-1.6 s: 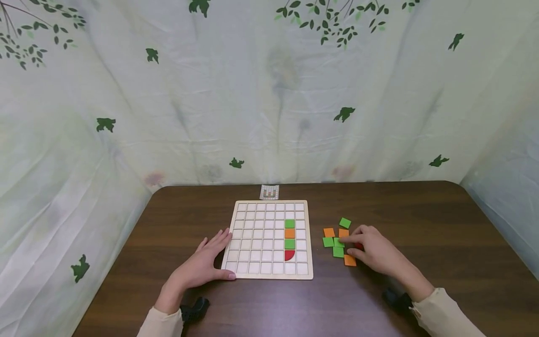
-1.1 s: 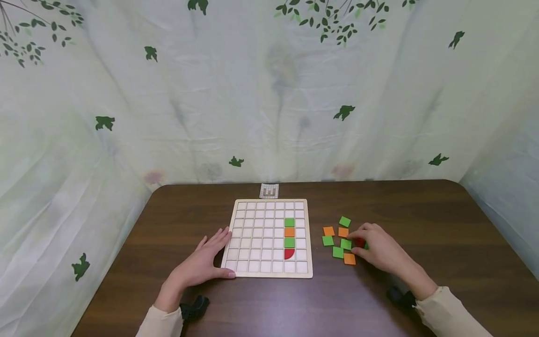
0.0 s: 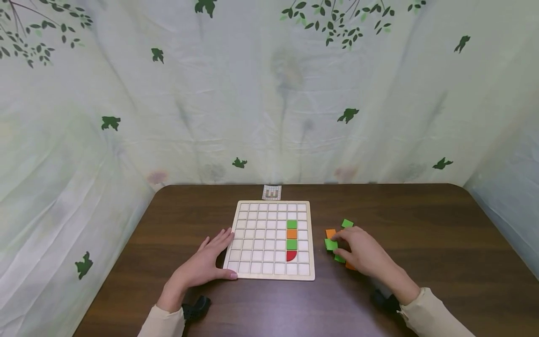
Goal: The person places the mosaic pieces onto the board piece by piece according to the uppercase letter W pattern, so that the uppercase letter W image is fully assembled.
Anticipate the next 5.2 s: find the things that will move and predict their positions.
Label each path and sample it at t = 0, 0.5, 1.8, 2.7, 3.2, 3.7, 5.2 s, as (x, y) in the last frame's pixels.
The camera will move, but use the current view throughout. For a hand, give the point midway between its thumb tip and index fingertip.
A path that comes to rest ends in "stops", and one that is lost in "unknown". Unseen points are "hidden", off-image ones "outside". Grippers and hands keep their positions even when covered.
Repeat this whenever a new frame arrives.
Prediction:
green square tile: (332, 245) (307, 248) (281, 255) stops
right hand: (325, 248) (299, 250) (274, 256) (273, 256) (274, 254) (298, 247) (343, 267)

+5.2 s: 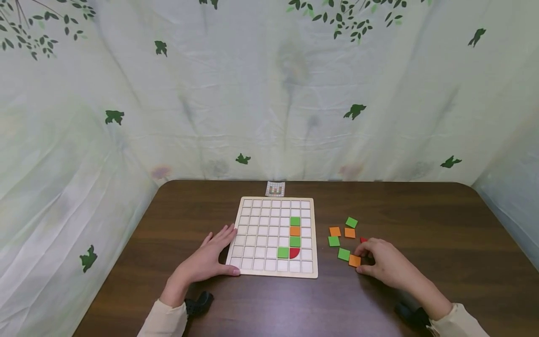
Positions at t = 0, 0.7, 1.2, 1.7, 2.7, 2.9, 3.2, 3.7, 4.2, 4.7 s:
orange square tile: (355, 261) (347, 253) (321, 249) (302, 245) (278, 250) (276, 251) (273, 252) stops
right hand: (347, 265) (338, 258) (315, 252) (296, 248) (272, 252) (270, 251) (267, 252) (266, 252) (267, 251) (293, 241)

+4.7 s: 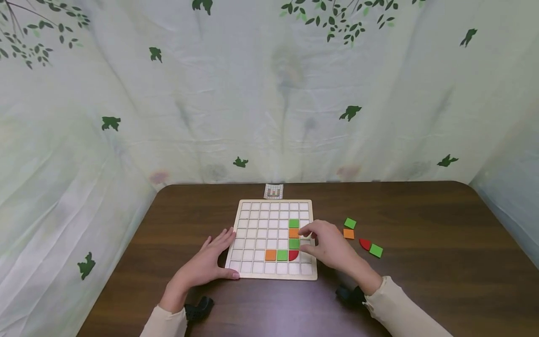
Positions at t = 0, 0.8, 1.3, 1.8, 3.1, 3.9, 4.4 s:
green square tile: (341, 255) (341, 255) (341, 255) (342, 255) (317, 243) (291, 242) (281, 243)
right hand: (292, 243) (329, 249) (331, 256) (333, 258) (309, 246) (283, 244) (272, 244)

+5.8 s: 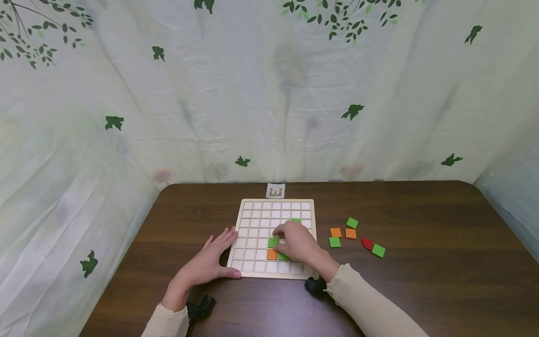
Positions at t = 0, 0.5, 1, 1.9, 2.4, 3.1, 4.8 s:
orange square tile: (350, 233) (350, 233) (350, 233) (351, 232) (351, 233) (347, 230) (291, 228)
right hand: (265, 242) (294, 231) (325, 228) (343, 233) (345, 235) (342, 233) (284, 231)

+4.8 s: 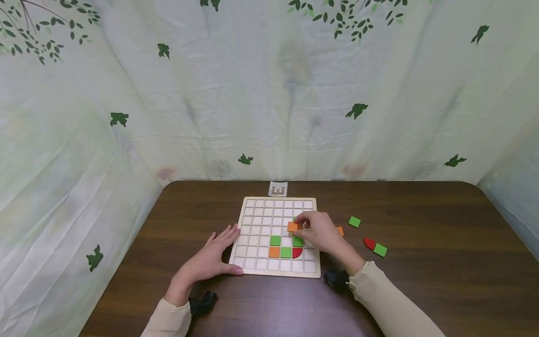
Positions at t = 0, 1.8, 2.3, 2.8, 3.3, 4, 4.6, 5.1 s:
orange square tile: (293, 227) (276, 230) stops
right hand: (286, 229) (270, 230) (281, 226) (316, 224) (328, 237) (329, 246) stops

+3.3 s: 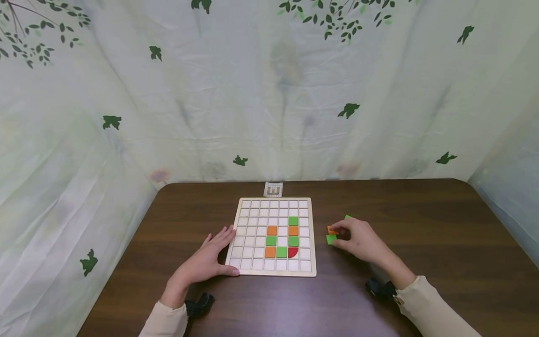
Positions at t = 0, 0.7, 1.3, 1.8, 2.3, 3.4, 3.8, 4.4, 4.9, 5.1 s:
green square tile: (331, 240) (331, 243) (331, 243) (328, 241) (318, 237) (282, 240) (272, 243) (264, 247) (260, 250) (260, 252)
right hand: (323, 236) (324, 245) (324, 245) (322, 243) (311, 240) (276, 242) (265, 245) (257, 248) (254, 250) (253, 251)

